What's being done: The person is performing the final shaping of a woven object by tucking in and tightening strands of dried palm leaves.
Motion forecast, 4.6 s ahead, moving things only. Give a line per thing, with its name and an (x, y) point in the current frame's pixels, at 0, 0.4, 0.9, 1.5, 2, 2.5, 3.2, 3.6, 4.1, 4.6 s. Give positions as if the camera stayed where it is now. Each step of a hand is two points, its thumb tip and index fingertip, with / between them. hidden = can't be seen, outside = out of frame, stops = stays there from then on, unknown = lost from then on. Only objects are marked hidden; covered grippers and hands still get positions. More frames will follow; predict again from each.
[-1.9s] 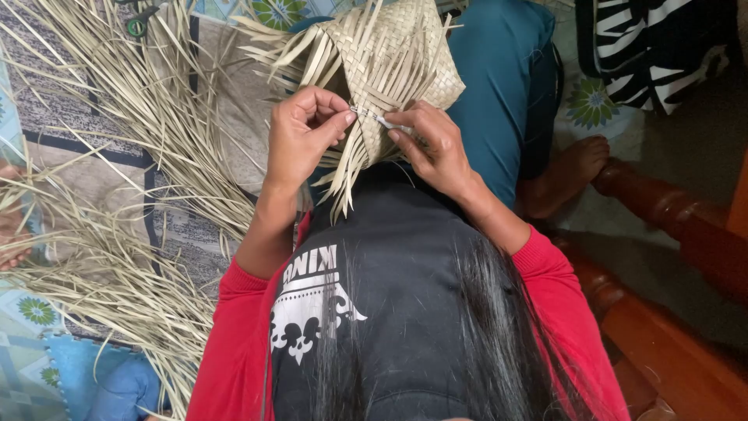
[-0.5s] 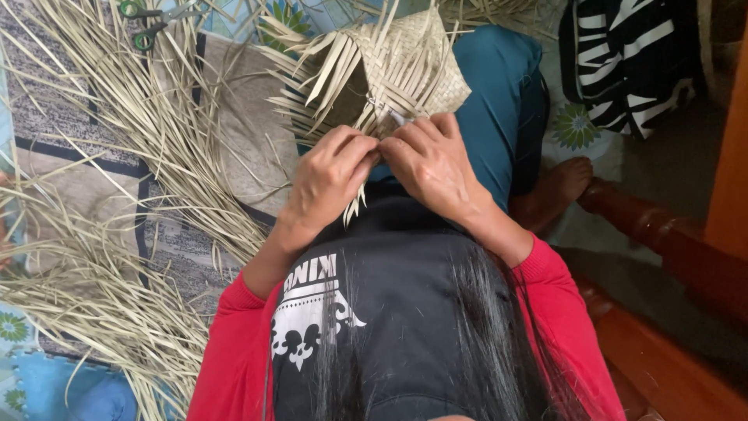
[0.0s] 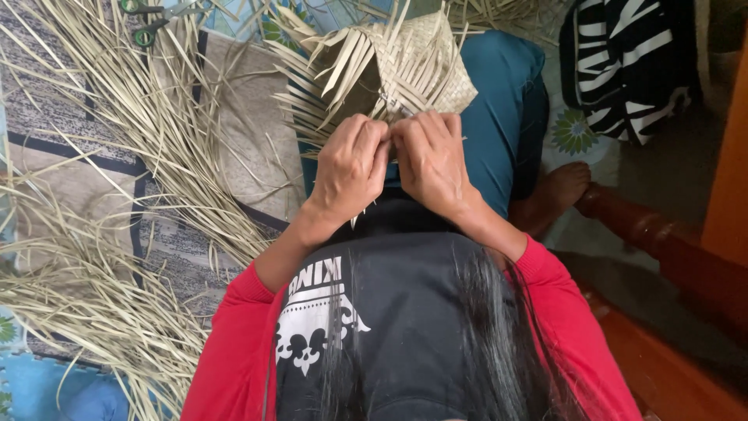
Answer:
woven palm-leaf basket: (400, 77) (385, 72) (389, 72) (386, 63) (391, 74) (399, 82) (401, 77) stops
white-handled metal weaving tool: (400, 112) (400, 112) (400, 112) (400, 112) (400, 112) (409, 131) (416, 128) stops
left hand: (389, 134)/(386, 140) (390, 148)/(390, 145) (394, 143)/(392, 142) (383, 133)/(385, 126) (386, 118)/(386, 118) (367, 123)/(363, 118) (370, 118)/(364, 116) (369, 123)/(362, 118) stops
right hand: (395, 114)/(402, 139) (388, 84)/(399, 89) (365, 87)/(374, 88) (366, 86)/(385, 79) (430, 6)/(436, 11) (388, 131)/(406, 121) (402, 129)/(408, 123) stops

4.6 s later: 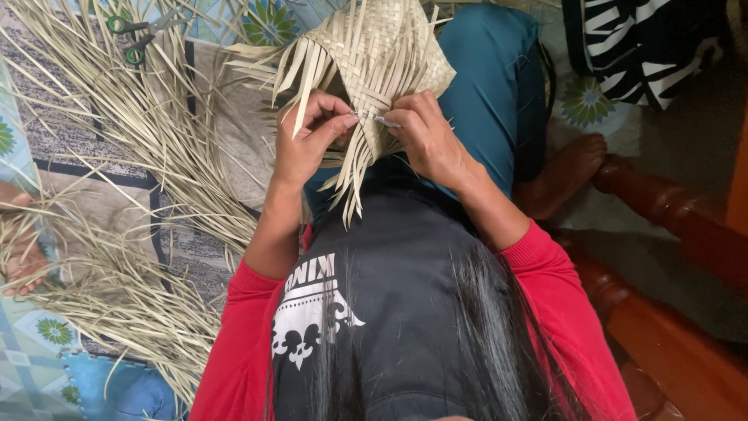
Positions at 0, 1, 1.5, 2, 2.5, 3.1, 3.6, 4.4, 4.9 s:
woven palm-leaf basket: (376, 64) (377, 67) (385, 65) (376, 64) (370, 70) (385, 65) (385, 78) (396, 78) (395, 76)
white-handled metal weaving tool: (388, 122) (391, 126) hidden hidden hidden (401, 138) (379, 151) (424, 143) (434, 136)
left hand: (354, 118)/(349, 116) (362, 129)/(357, 111) (367, 111)/(349, 101) (348, 108)/(347, 100) (333, 93)/(326, 100) (377, 125)/(359, 109) (364, 123)/(351, 107) (379, 144)/(372, 125) (378, 131)/(372, 125)
right hand: (385, 121)/(382, 116) (386, 130)/(382, 119) (401, 122)/(383, 110) (409, 143)/(380, 121) (448, 146)/(426, 122) (390, 119)/(389, 111) (386, 133)/(386, 136) (395, 152)/(395, 153) (400, 142)/(402, 144)

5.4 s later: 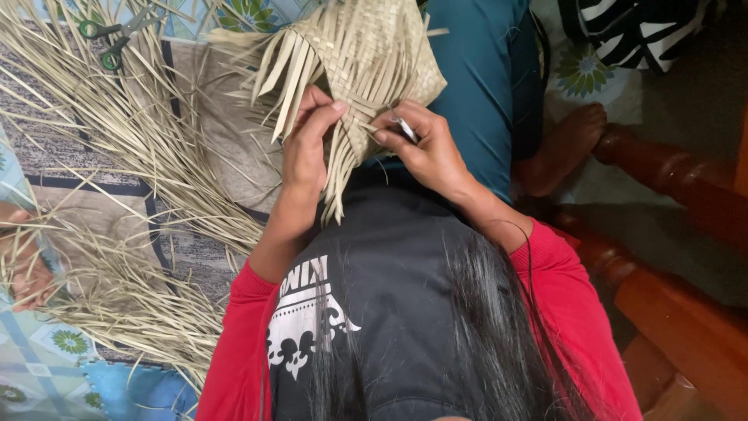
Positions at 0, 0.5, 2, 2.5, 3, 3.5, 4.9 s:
woven palm-leaf basket: (368, 66) (371, 68) (356, 82) (353, 75) (356, 73) (358, 73) (351, 73)
white-handled metal weaving tool: (406, 127) (400, 127) (376, 137) hidden hidden hidden hidden
left hand: (341, 105)/(337, 114) (355, 109)/(346, 115) (325, 102)/(320, 117) (323, 93)/(325, 105) (331, 110)/(320, 96) (335, 116)/(324, 102) (330, 111)/(326, 110)
right hand: (375, 132)/(375, 132) (377, 127)/(380, 130) (365, 140)/(367, 136) (370, 142)/(345, 118) (379, 138)/(350, 111) (381, 144)/(351, 115) (368, 123)/(337, 117)

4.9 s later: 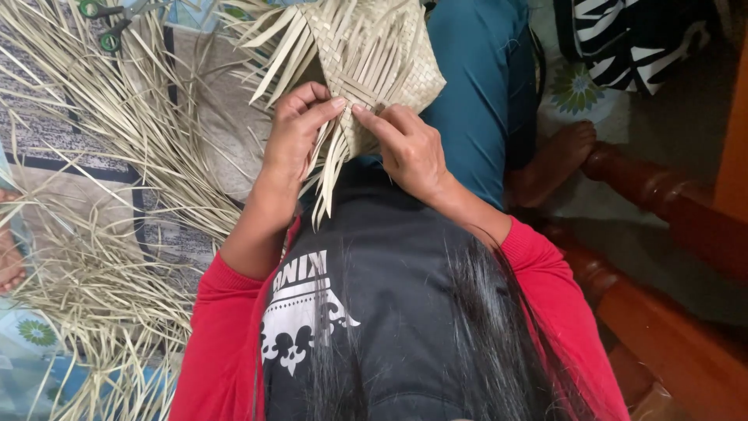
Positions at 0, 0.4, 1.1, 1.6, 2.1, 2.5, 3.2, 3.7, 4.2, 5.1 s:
woven palm-leaf basket: (368, 66) (369, 64) (371, 63) (351, 142) (368, 158) (363, 86) (378, 73) (385, 77) (387, 74) (397, 76)
left hand: (341, 101)/(336, 101) (349, 119)/(336, 96) (345, 116)/(341, 100) (342, 169)/(338, 180) (343, 163)/(342, 160) (324, 87)/(345, 84) (328, 89)/(344, 77) (345, 99)/(355, 100) (355, 120)/(365, 117) (360, 93)/(362, 88)
right hand: (383, 116)/(352, 107) (386, 118)/(351, 109) (375, 115)/(367, 109) (355, 182)/(350, 181) (371, 177)/(344, 157) (379, 115)/(368, 93) (397, 105)/(377, 74) (399, 107)/(378, 79) (399, 103)/(370, 78) (405, 113)/(385, 85)

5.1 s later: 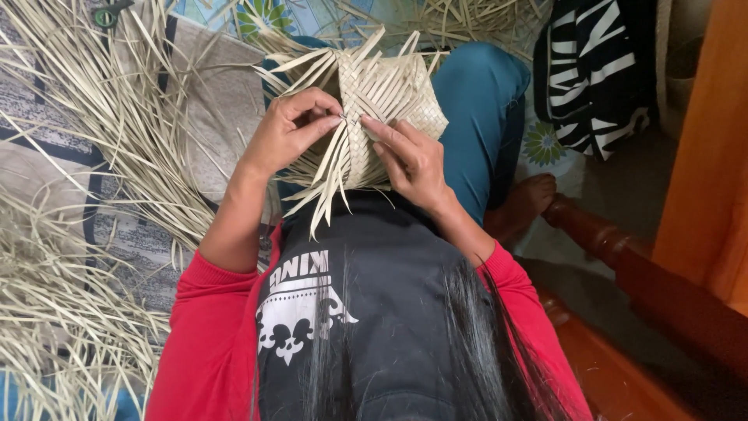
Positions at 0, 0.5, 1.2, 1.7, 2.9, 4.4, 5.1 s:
left hand: (337, 121)/(339, 117) (339, 119)/(343, 118) (337, 123)/(339, 121) (336, 125)/(338, 123) (335, 119)/(332, 116) (330, 129)/(323, 123) (329, 101)/(317, 102)
right hand: (378, 145)/(364, 118) (378, 142)/(364, 118) (379, 145)/(365, 121) (379, 145)/(365, 121) (376, 144)/(361, 118) (368, 151)/(352, 124) (366, 146)/(346, 110)

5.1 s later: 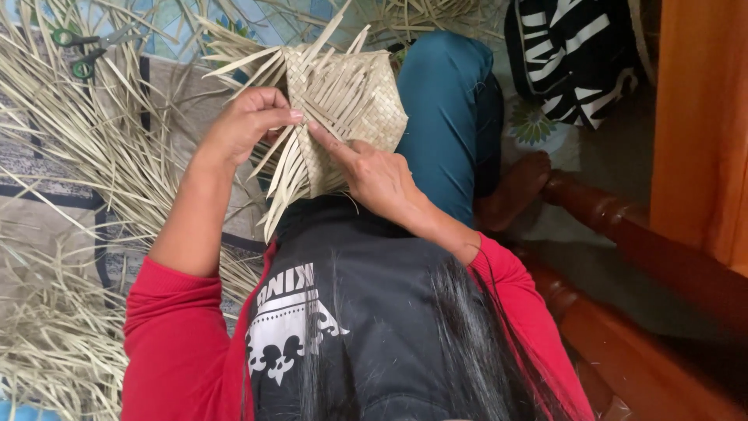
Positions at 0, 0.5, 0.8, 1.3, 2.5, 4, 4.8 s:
woven palm-leaf basket: (333, 115) (330, 112) (330, 112) (319, 111) (317, 110) (331, 108) (325, 103)
white-handled metal weaving tool: hidden (346, 148) hidden hidden (307, 168) (335, 154) (325, 167)
left hand: (299, 115)/(288, 118) (292, 107)/(285, 110) (295, 105)/(285, 110) (288, 110)/(280, 97) (299, 107)/(285, 113) (273, 112)/(291, 122) (289, 119)/(288, 134)
right hand: (338, 157)/(312, 124) (354, 164)/(316, 129) (346, 169)/(324, 135) (357, 172)/(336, 142) (326, 157)/(313, 145) (339, 157)/(334, 144) (340, 154)/(337, 151)

